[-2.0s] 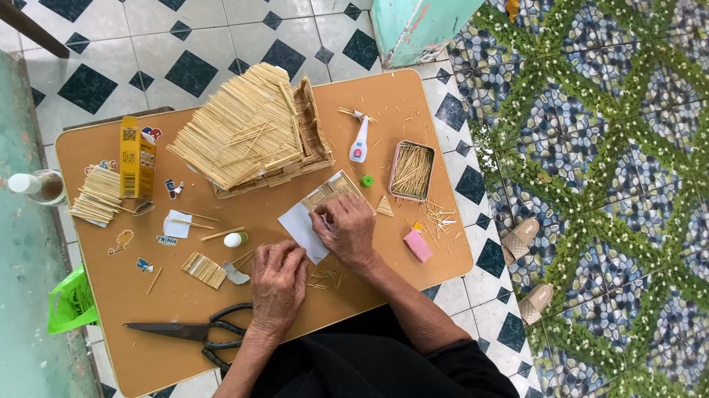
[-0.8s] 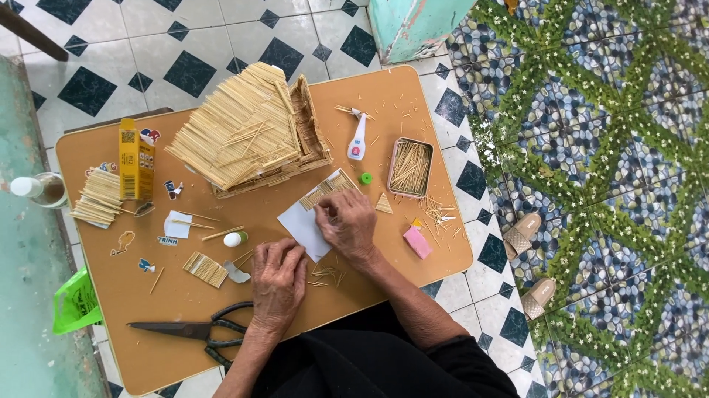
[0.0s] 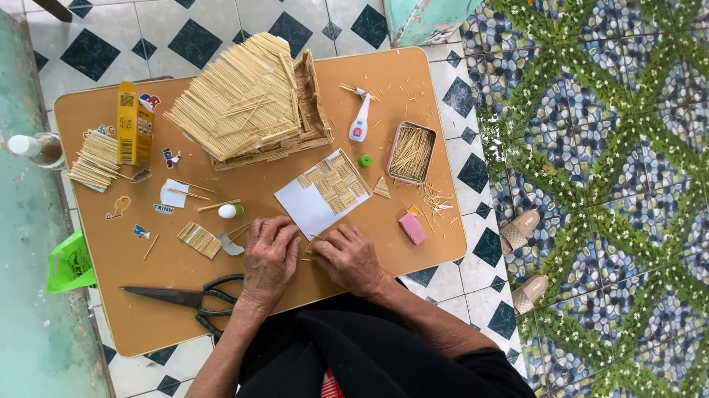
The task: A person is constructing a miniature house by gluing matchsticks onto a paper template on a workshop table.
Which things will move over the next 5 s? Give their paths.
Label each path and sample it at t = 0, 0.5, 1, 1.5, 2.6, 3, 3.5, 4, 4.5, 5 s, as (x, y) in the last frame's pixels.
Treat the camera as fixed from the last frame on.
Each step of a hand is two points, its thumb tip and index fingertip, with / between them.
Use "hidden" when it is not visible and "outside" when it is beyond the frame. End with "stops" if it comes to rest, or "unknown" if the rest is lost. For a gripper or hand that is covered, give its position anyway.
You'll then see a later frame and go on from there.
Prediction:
left hand: (298, 235)/(296, 229) (293, 235)/(295, 227) (304, 236)/(307, 233) (305, 239)/(305, 239) (294, 246)/(295, 250) (296, 245)/(298, 249) (295, 236)/(294, 240) stops
right hand: (310, 252)/(314, 247) (314, 247)/(318, 252) (308, 236)/(313, 239) (304, 239)/(303, 234) (300, 251)/(306, 256) (303, 249)/(309, 253) (315, 191)/(318, 196) (313, 192)/(317, 195) (313, 190)/(316, 195) (307, 187)/(311, 190)

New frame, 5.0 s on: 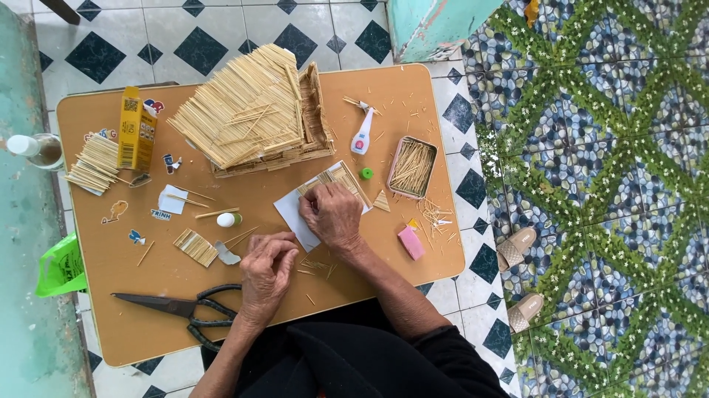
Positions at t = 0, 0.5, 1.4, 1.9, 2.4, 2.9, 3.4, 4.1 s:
left hand: (297, 247)/(295, 251) (297, 248)/(296, 250) (296, 237)/(288, 223) (292, 241)/(296, 236) stops
right hand: (307, 197)/(311, 201) (306, 197)/(313, 203) (307, 223)/(311, 228) (313, 201)/(317, 204) (313, 201)/(317, 205) (312, 199)/(317, 203) (312, 199)/(315, 202) (305, 198)/(309, 201)

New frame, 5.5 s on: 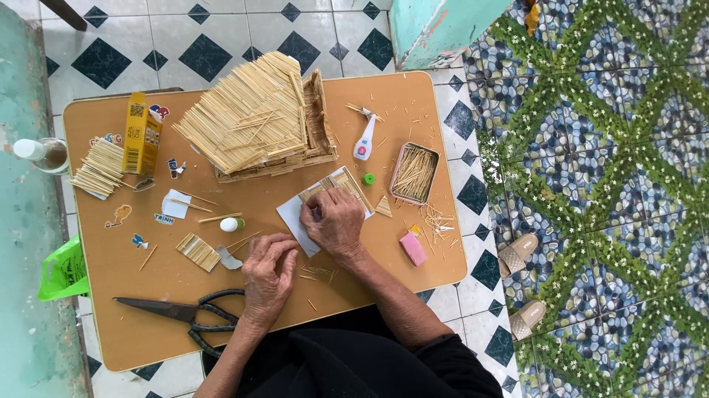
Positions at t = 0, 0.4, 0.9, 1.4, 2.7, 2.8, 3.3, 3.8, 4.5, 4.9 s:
short matchstick piece: hidden hidden hidden (317, 253) (307, 263) (308, 264) hidden hidden hidden hidden
left hand: (295, 249)/(298, 245) (293, 248)/(297, 242) (310, 261)/(314, 253) (309, 266)/(314, 258) (302, 263)/(305, 266) (301, 262)/(303, 265) (291, 241)/(297, 228) stops
right hand: (307, 204)/(312, 209) (327, 208)/(322, 210) (316, 271)/(326, 260) (317, 260)/(325, 265) (304, 265)/(314, 259) (305, 261)/(316, 260) (322, 211)/(325, 215) (316, 202)/(320, 206) stops

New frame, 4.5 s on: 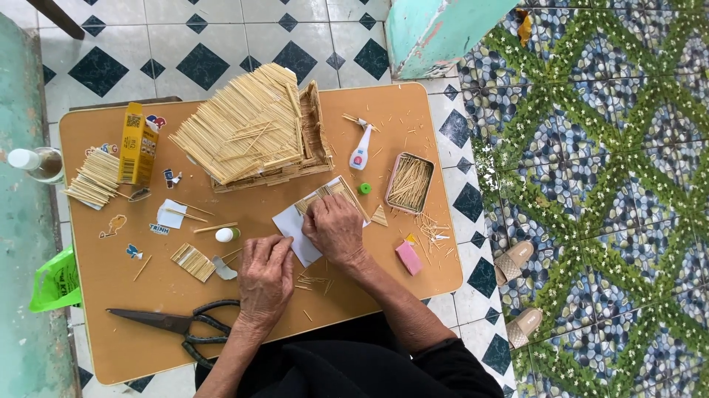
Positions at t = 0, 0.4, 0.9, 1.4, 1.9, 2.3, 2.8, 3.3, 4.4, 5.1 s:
small green cap: (364, 188) (364, 188) (364, 188) (364, 188) (364, 188) (364, 188) (362, 188) (306, 206) hidden hidden
left hand: (289, 250)/(292, 238) (290, 250)/(291, 241) (290, 253)/(291, 245) (287, 256)/(288, 248) (280, 259)/(283, 251) (283, 262)/(286, 254) (289, 264)/(289, 251) (296, 265)/(298, 245) stops
right hand: (313, 212)/(315, 216) (311, 214)/(313, 220) (314, 214)/(316, 217) (311, 214)/(314, 218) (341, 252)/(346, 255) (340, 263)/(343, 264) (366, 189)/(361, 178) (306, 208)/(298, 197) (303, 202)/(298, 202) (296, 212)/(293, 211)

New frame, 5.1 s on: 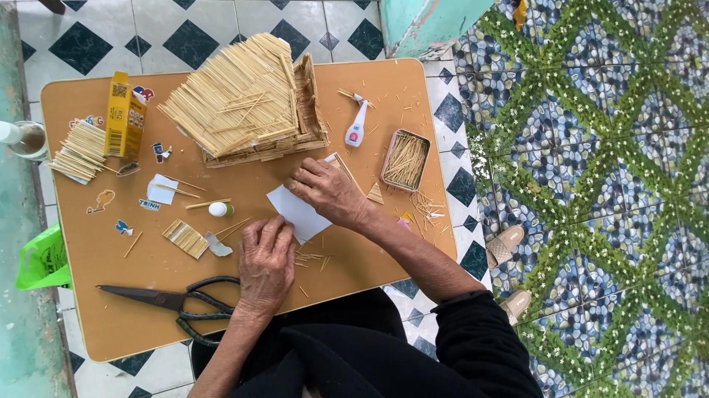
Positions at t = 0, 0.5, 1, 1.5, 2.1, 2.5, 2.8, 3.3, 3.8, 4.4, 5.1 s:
small green cap: hidden (355, 187) (367, 235) hidden hidden hidden hidden hidden hidden (373, 229) (373, 229)
green and white glue stick: (220, 209) (220, 209) (220, 209) (220, 209) (220, 209) (220, 209) (220, 209) (220, 209) (220, 209) (221, 212) (271, 229)
short matchstick piece: hidden hidden hidden hidden hidden hidden hidden hidden (354, 224) (349, 207) hidden
left hand: (290, 244)/(291, 225) (291, 243)/(291, 227) (287, 247)/(290, 232) (261, 262)/(262, 250) (313, 286)/(317, 284) (313, 281)/(311, 282) (302, 278)/(308, 277) (227, 255)/(224, 251) (246, 228)/(211, 198) (236, 215)/(220, 200) (287, 237)/(278, 220)
right hand: (291, 186)/(288, 186) (352, 193)/(352, 181) (367, 240)/(360, 229) (318, 245)/(321, 242) (328, 235)/(329, 239) (324, 241)/(327, 243) (328, 241)/(326, 238) (327, 239)/(328, 239) (352, 223)/(354, 220) (350, 204)/(355, 199) (282, 216)/(284, 214)

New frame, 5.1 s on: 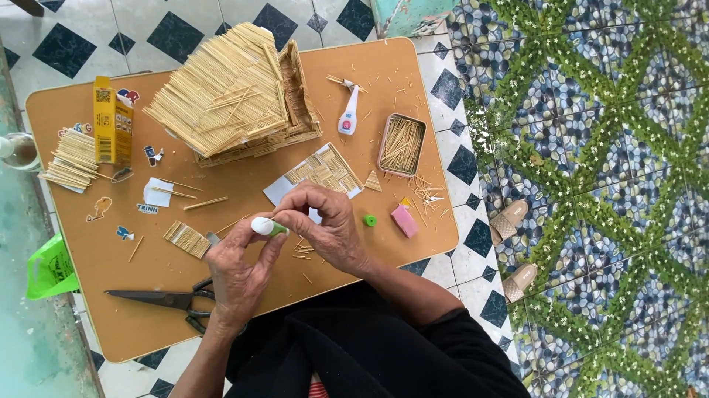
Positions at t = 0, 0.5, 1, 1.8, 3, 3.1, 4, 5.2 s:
short matchstick piece: hidden hidden (282, 225) (295, 234) (301, 233) (300, 233) (295, 228) (357, 189)
right hand: (276, 215)/(278, 212) (283, 220)/(283, 222) (284, 221)/(288, 222) (295, 220)/(302, 226) (302, 228)/(309, 232) (304, 229)/(311, 233) (297, 221)/(302, 225) (359, 187)/(363, 190)

